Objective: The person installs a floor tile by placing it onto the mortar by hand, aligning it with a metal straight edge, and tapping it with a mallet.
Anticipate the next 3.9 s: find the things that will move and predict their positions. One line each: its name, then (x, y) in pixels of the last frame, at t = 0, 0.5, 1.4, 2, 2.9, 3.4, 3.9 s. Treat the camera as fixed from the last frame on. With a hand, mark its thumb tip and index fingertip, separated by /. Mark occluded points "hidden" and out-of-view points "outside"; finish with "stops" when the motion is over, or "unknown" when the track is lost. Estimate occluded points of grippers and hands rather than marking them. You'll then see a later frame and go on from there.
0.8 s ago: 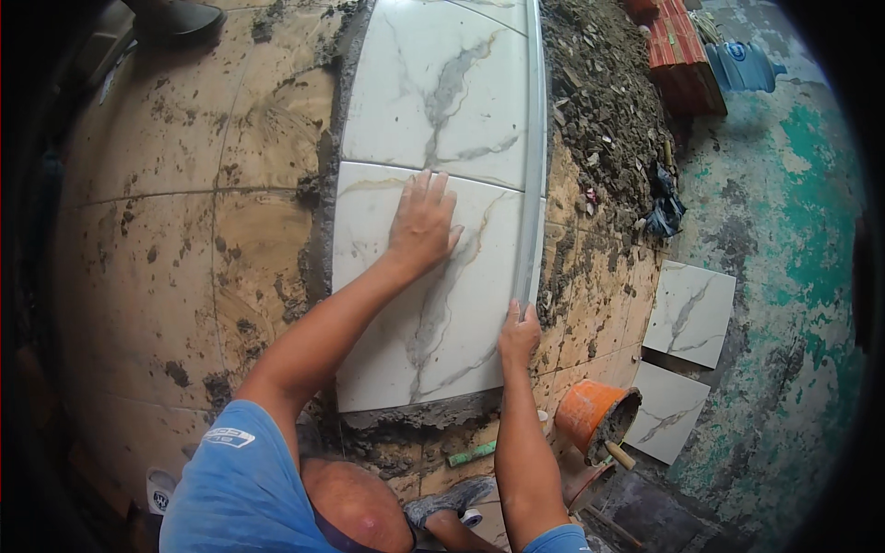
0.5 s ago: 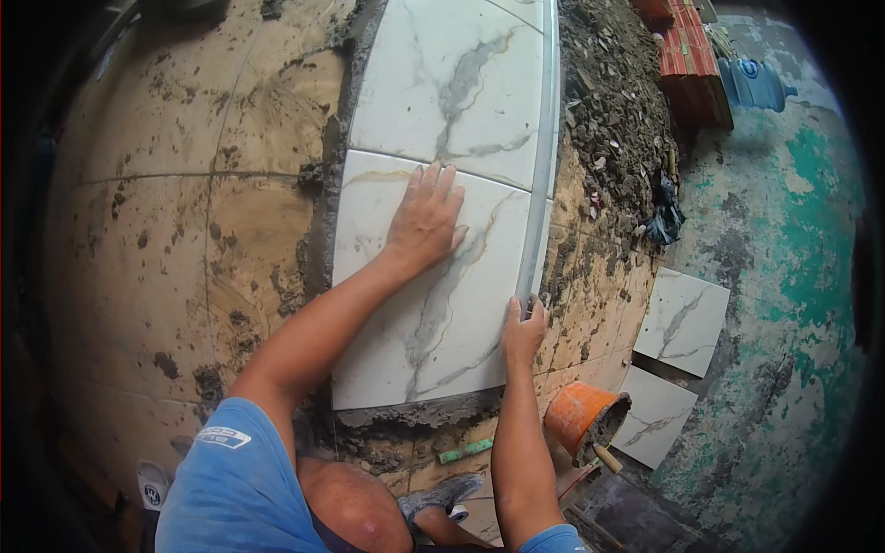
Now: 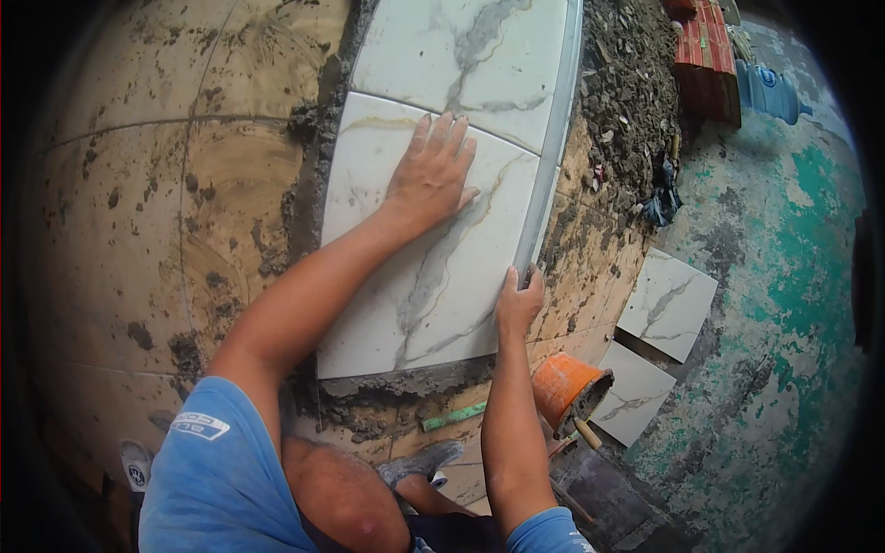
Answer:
rubber mallet with green handle: (467, 412) (467, 412) (467, 412) (503, 417) (504, 343) (504, 351) (498, 343)
long metal straight edge: (557, 124) (560, 121) (563, 156) stops
left hand: (473, 190)/(470, 138) (475, 188)/(472, 135) (476, 184)/(475, 133) (475, 188)/(474, 133) (485, 180)/(490, 123) (481, 181)/(488, 124) unknown
right hand: (514, 270)/(531, 266) (499, 312)/(515, 306) (477, 415)/(478, 421) (468, 422)/(465, 425) (436, 368)/(443, 372) (434, 374)/(443, 375) (441, 369)/(449, 371)

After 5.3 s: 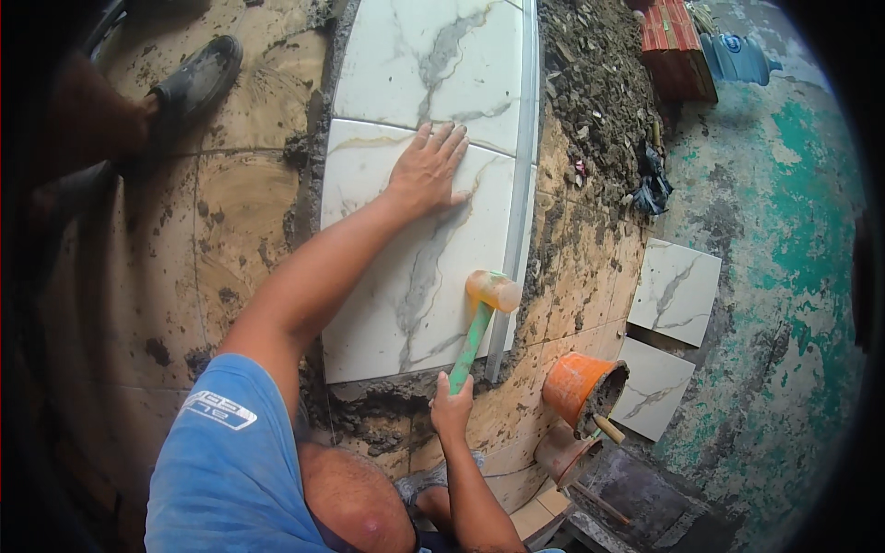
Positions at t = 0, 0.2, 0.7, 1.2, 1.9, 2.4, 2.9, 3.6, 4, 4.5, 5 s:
rubber mallet with green handle: (480, 321) (478, 321) (478, 319) (434, 329) (442, 361) (427, 347) (427, 341) (428, 321) (428, 344) (476, 304) (476, 334)
right hand: (443, 374)/(450, 379) (441, 373)/(449, 379) (439, 372)/(448, 377) (410, 384)/(422, 384) (414, 411)/(429, 404) (406, 403)/(418, 401) (408, 400)/(420, 397) (406, 378)/(417, 379) (402, 399)/(414, 397) (432, 362)/(441, 365) (427, 387)/(433, 389)

